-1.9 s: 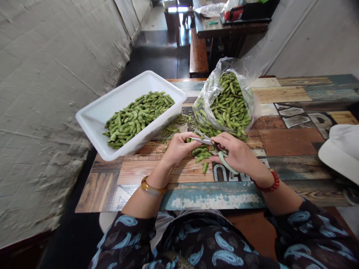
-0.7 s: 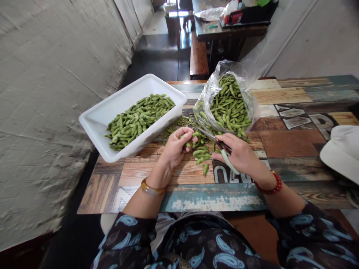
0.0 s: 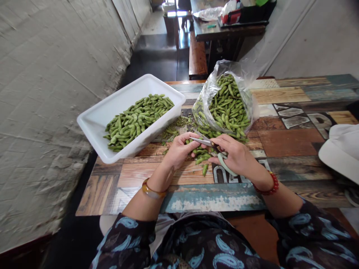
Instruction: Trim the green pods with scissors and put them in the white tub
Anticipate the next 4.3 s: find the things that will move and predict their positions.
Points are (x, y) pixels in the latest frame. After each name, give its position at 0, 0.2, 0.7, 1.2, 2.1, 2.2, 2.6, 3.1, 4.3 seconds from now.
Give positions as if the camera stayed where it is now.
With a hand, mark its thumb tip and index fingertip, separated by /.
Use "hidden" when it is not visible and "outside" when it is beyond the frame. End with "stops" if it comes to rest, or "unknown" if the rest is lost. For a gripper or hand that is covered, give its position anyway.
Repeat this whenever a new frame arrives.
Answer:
left hand: (204, 142)/(201, 141) (204, 143)/(201, 141) (206, 143)/(203, 144) (202, 145)/(195, 149) (200, 141)/(194, 143) (201, 144)/(196, 145) (204, 147)/(200, 148) (196, 137)/(191, 137) (196, 137)/(193, 137)
right hand: (209, 159)/(207, 143) (209, 160)/(207, 143) (211, 158)/(208, 146) (213, 152)/(212, 140) (211, 157)/(210, 143) (210, 159)/(209, 143) (209, 160)/(207, 145) (211, 154)/(212, 141) (211, 154)/(211, 142)

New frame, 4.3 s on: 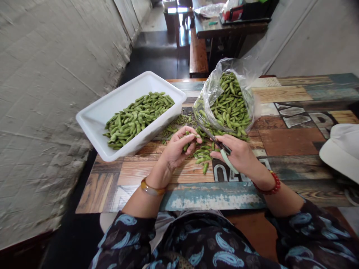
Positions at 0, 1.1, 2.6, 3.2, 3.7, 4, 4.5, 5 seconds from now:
handful of green pods: (188, 140) (198, 150) (191, 142) (183, 138) (187, 138) (187, 138) (187, 141) (138, 99)
left hand: (196, 135)/(194, 135) (205, 152)/(206, 154) (206, 145)/(207, 145) (194, 133)/(190, 133) (199, 134)/(193, 140) (199, 136)/(194, 140) (195, 135)/(191, 134) (153, 96)/(145, 82)
right hand: (211, 152)/(211, 140) (213, 148)/(213, 136) (210, 158)/(208, 144) (210, 155)/(211, 140) (211, 154)/(209, 139) (212, 154)/(209, 140) (214, 147)/(216, 134) (216, 152)/(217, 136)

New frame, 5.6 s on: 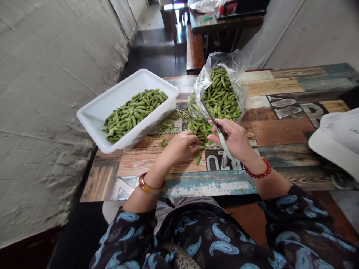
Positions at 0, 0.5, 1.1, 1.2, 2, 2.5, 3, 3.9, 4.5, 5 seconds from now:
scissors with pale green handles: (219, 130) (213, 130) (208, 139) (208, 139) (207, 138) (206, 139) (206, 139) (214, 133) (199, 154) (199, 158)
handful of green pods: (196, 145) (186, 132) (187, 136) (188, 136) (177, 131) (178, 132) (179, 132) (176, 149) (173, 159) (174, 162)
left hand: (198, 147)/(198, 148) (191, 137)/(190, 124) (195, 139)/(192, 140) (195, 139)/(192, 140) (185, 131)/(182, 131) (185, 133)/(183, 132) (187, 133)/(183, 133) (199, 162)/(197, 162) (183, 158)/(182, 157) (185, 161)/(185, 157)
right hand: (207, 136)/(208, 123) (204, 140)/(205, 126) (199, 152)/(199, 136) (200, 152)/(199, 137) (201, 149)/(198, 135) (200, 149)/(198, 135) (200, 149)/(197, 136) (203, 140)/(204, 128) (197, 166)/(192, 152) (196, 171)/(189, 155)

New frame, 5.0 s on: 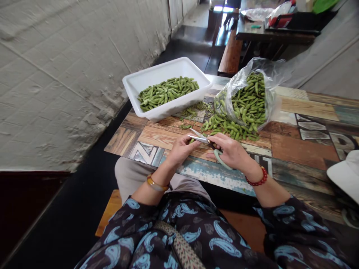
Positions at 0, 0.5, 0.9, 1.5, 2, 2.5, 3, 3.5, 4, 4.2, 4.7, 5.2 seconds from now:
scissors with pale green handles: (213, 146) (213, 146) (213, 143) (210, 146) (232, 130) (234, 127) (230, 130) (226, 131) (222, 138) (221, 140) (220, 143) (223, 135)
handful of green pods: (191, 140) (189, 141) (184, 136) (186, 138) (187, 133) (206, 125) (200, 130) (198, 131) (199, 130) (195, 133) (195, 134) (194, 130)
left hand: (202, 142)/(201, 140) (202, 142)/(198, 145) (196, 138)/(191, 136) (199, 141)/(195, 140) (193, 122)/(189, 130) (207, 130)/(206, 129) (205, 135)/(198, 137) (201, 132)/(199, 137) (205, 133)/(205, 135) (206, 136)/(205, 139) (206, 135)/(201, 140) (203, 129)/(199, 127)
right hand: (207, 156)/(205, 141) (206, 155)/(206, 144) (208, 152)/(207, 141) (204, 155)/(204, 143) (221, 135)/(224, 124) (223, 134)/(226, 123) (220, 135)/(222, 125) (218, 137)/(220, 128) (215, 147)/(214, 136) (214, 149)/(213, 138) (213, 151)/(213, 141) (215, 143)/(216, 132)

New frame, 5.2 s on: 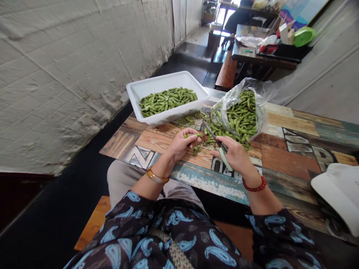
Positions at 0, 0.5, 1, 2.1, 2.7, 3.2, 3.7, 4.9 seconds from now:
handful of green pods: (192, 137) (195, 137) (190, 137) (193, 141) (193, 146) (198, 130) (197, 128) (195, 126)
left hand: (201, 136)/(197, 135) (205, 137)/(204, 138) (204, 136)/(199, 135) (201, 135)/(201, 135) (198, 148)/(198, 149) (212, 133)/(208, 133) (210, 131)/(207, 133) (207, 129)/(201, 130)

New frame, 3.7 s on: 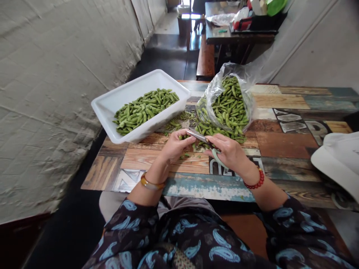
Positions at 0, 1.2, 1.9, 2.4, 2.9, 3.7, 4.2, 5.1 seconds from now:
scissors with pale green handles: (210, 145) (209, 144) (209, 144) (209, 144) (211, 145) (227, 132) (217, 136) (216, 139)
handful of green pods: (184, 137) (182, 136) (182, 136) (184, 139) (184, 139) (196, 133) (198, 141) (191, 134)
left hand: (199, 138)/(197, 139) (194, 136)/(189, 137) (197, 138)/(190, 138) (198, 139)/(197, 138) (199, 141)/(196, 142) (206, 134)/(206, 135) (202, 145)/(203, 144) (196, 131)/(194, 133)
right hand: (205, 152)/(203, 141) (202, 154)/(201, 139) (202, 154)/(201, 139) (203, 153)/(202, 138) (206, 153)/(205, 142) (217, 137)/(219, 126) (212, 144)/(211, 132) (209, 150)/(208, 137)

